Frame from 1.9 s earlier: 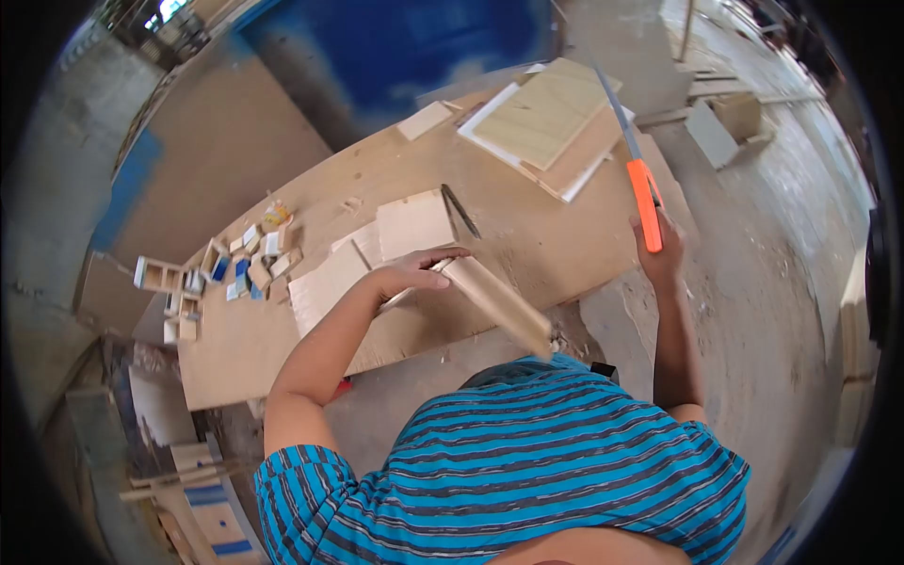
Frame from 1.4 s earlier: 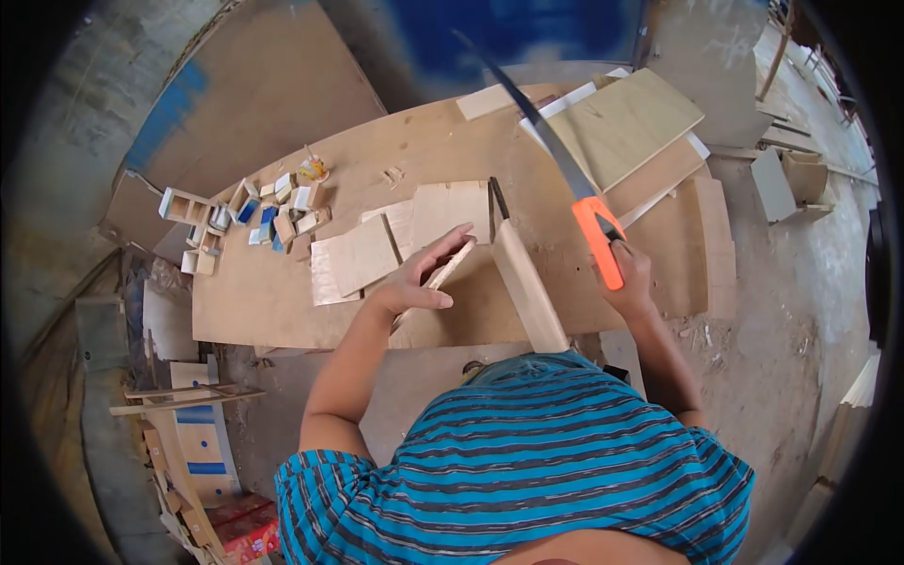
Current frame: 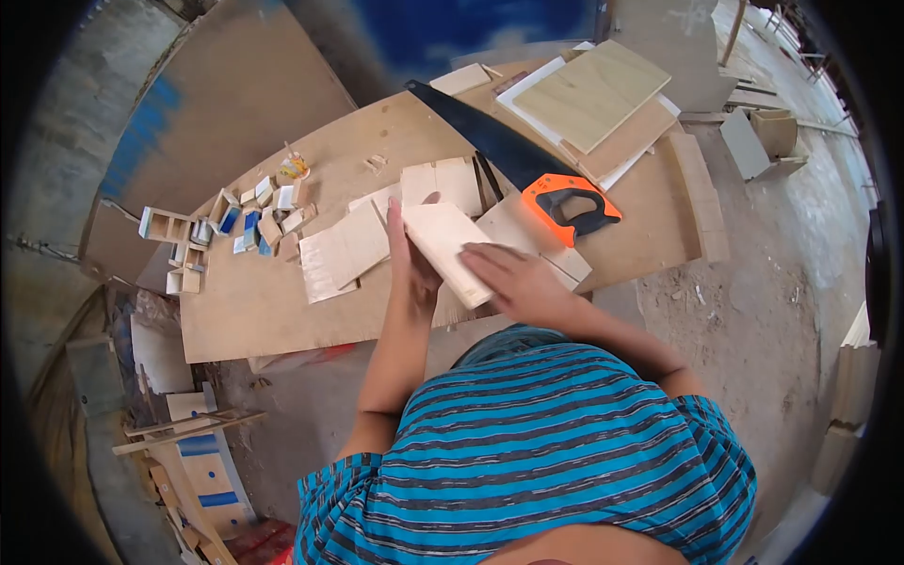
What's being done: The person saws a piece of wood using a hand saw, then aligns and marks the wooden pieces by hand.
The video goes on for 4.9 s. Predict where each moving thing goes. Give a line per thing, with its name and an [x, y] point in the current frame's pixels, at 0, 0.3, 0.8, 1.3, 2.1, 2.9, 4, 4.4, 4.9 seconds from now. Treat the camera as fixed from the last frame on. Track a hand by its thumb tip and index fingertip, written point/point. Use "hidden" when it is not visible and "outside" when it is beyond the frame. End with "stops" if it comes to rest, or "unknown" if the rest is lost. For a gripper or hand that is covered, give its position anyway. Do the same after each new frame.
shorter pale plywood piece: [452, 250] [611, 225] [642, 240] [599, 229] [463, 288] [454, 276] [449, 267] [448, 286] [444, 274]
longer pale plywood piece: [534, 243] [529, 254] [523, 240] [477, 278] [468, 283] [456, 274] [457, 263] [453, 282] [443, 261]
left hand: [387, 202]/[437, 195] [476, 228]/[462, 210] [469, 228]/[463, 206] [422, 264]/[428, 251] [410, 281]/[424, 263] [412, 282]/[422, 255] [408, 284]/[407, 256] [415, 304]/[406, 283] [395, 289]/[386, 274]
right hand: [486, 296]/[471, 256] [647, 249]/[643, 231] [678, 264]/[674, 248] [645, 238]/[642, 221] [498, 320]/[456, 255] [492, 309]/[458, 238] [505, 261]/[504, 202] [500, 278]/[500, 237] [503, 271]/[505, 245]

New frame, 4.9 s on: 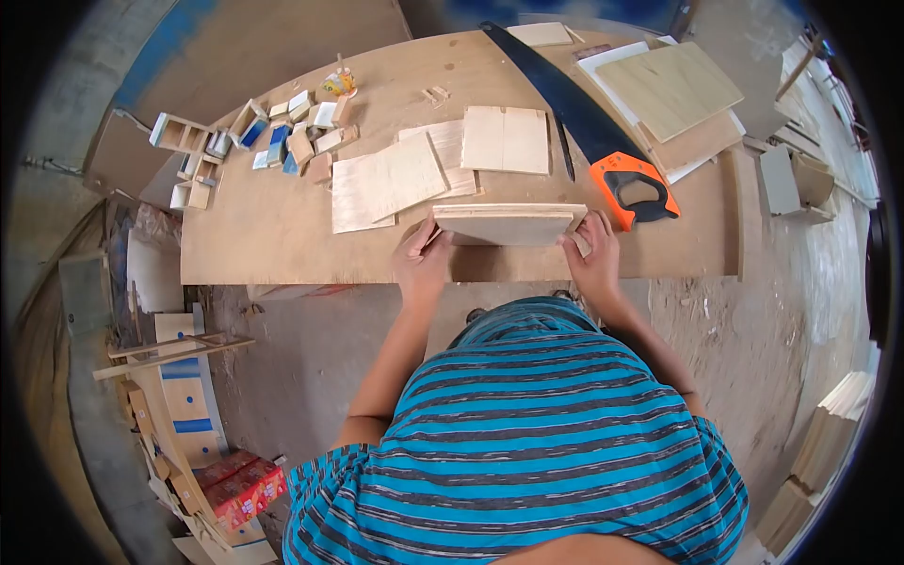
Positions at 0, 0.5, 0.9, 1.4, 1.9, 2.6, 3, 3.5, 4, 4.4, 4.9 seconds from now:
shorter pale plywood piece: [504, 227] [506, 228] [504, 226] [500, 248] [480, 232] [492, 191] [486, 214] [509, 246] [510, 253] [488, 241] [464, 218]
longer pale plywood piece: [510, 213] [511, 217] [512, 212] [507, 239] [483, 221] [500, 197] [489, 222] [509, 252] [509, 248] [486, 234] [461, 211]
left hand: [447, 233]/[439, 214] [445, 230]/[439, 216] [444, 227]/[435, 209] [445, 243]/[437, 232] [442, 234]/[439, 218] [435, 211]/[413, 187] [468, 231]/[485, 213] [482, 257]/[504, 246] [481, 243]/[502, 245] [463, 229]/[486, 223] [430, 213]/[456, 196]
right hand: [565, 238]/[574, 211] [563, 241]/[571, 218] [562, 239]/[569, 222] [565, 266]/[563, 221] [524, 246]/[497, 208] [523, 196]/[523, 164] [537, 209]/[547, 177] [532, 227]/[519, 182] [534, 235]/[517, 195] [511, 303]/[492, 255] [502, 289]/[481, 263]

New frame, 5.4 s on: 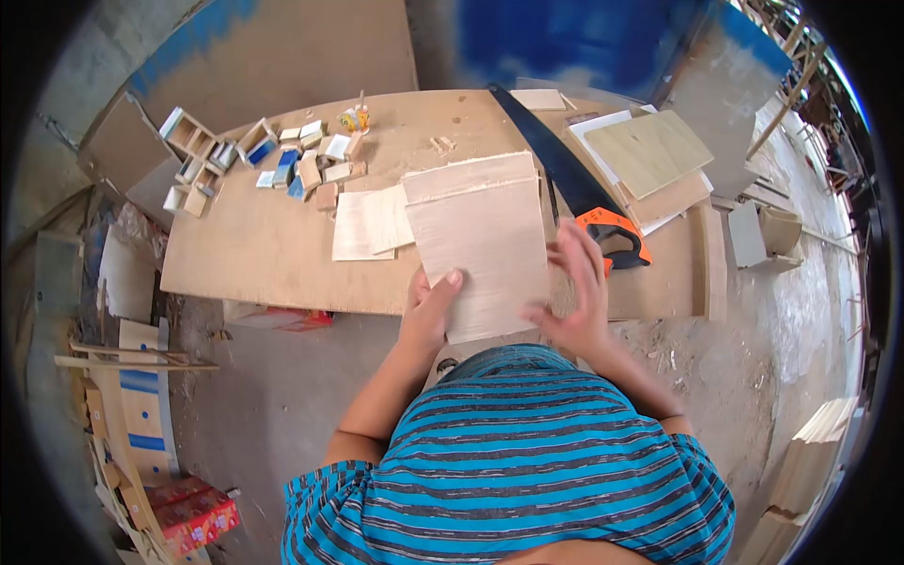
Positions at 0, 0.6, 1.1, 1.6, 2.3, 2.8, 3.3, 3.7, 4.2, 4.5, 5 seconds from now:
shorter pale plywood piece: [483, 263] [495, 265] [464, 294] [465, 284] [476, 283] stops
longer pale plywood piece: [480, 247] [503, 251] [477, 287] [480, 279] [495, 276] [497, 270] stops
black pencil: [552, 198] [552, 198] [554, 192] [533, 205] [514, 295] [528, 258] [516, 225] [521, 248] [592, 273] [535, 233] [543, 261]
left hand: [458, 272]/[462, 246] [455, 253]/[463, 235] [445, 263]/[448, 265] [458, 246]/[455, 247] [463, 255]/[459, 247] [499, 306]/[464, 244] stops
right hand: [524, 291]/[539, 251] [513, 301]/[514, 279] [558, 212]/[559, 209] [541, 235]/[540, 236] [522, 303]/[511, 285] [526, 273]/[530, 271] [501, 231]/[503, 230] [506, 246]/[503, 240] [567, 283]/[570, 285] [515, 238]/[514, 236] [523, 263]/[523, 261]

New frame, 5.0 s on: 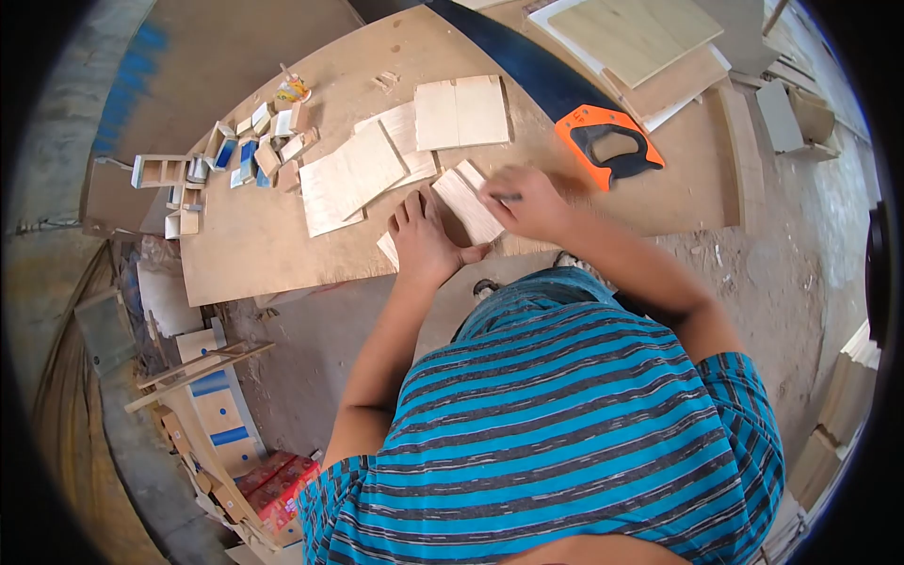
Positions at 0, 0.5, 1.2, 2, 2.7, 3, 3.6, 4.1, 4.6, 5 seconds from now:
shorter pale plywood piece: [445, 222] [448, 225] [442, 229] [451, 163] [537, 96] [541, 109] [548, 108] [547, 102] [547, 96] [547, 93]
longer pale plywood piece: [453, 216] [458, 219] [449, 225] [440, 241] [432, 220] [428, 216] [426, 221] [424, 232] [428, 226] [431, 215]
black pencil: [506, 196] [528, 123] [538, 152] stops
left hand: [482, 251]/[422, 188] [483, 251]/[422, 184] [486, 254]/[421, 194] [387, 283]/[368, 270] [405, 274]/[407, 275] [394, 262]/[397, 261] [391, 260]/[397, 260] [396, 268]/[402, 263] stops
right hand: [488, 200]/[486, 198] [533, 147]/[546, 135] [502, 252]/[423, 196] [512, 194]/[457, 105] [574, 145]/[565, 59] [580, 159]/[570, 74] [577, 160]/[571, 92] [571, 152]/[575, 90] [562, 142]/[576, 89] [554, 138]/[577, 90]

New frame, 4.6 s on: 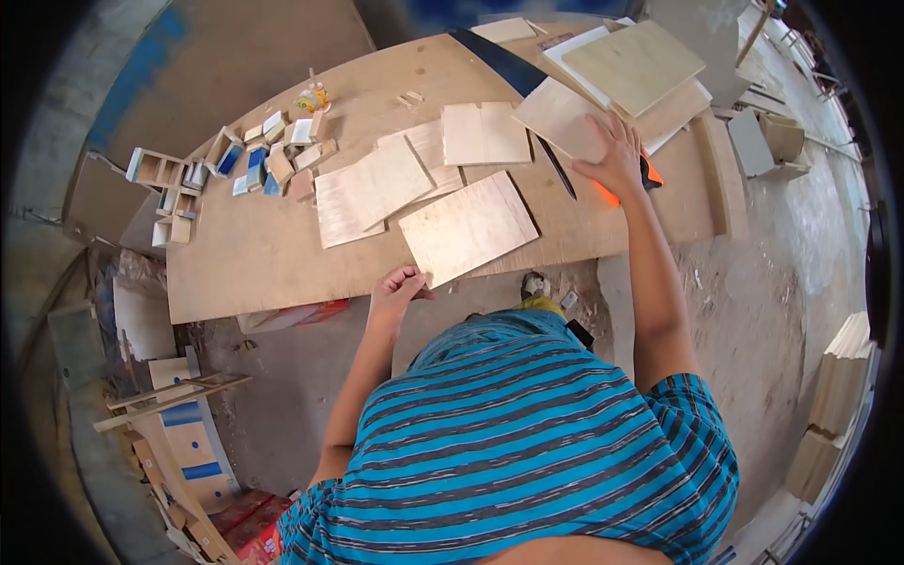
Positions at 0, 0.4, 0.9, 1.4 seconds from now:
longer pale plywood piece: [469, 229] [471, 219] [474, 203] [551, 109]
left hand: [421, 275]/[426, 273] [425, 271]/[426, 272] [430, 271]/[424, 261] [422, 262]/[419, 253]
right hand: [577, 162]/[591, 116] [572, 158]/[592, 117] [520, 159]/[511, 139] [581, 91]/[577, 86]

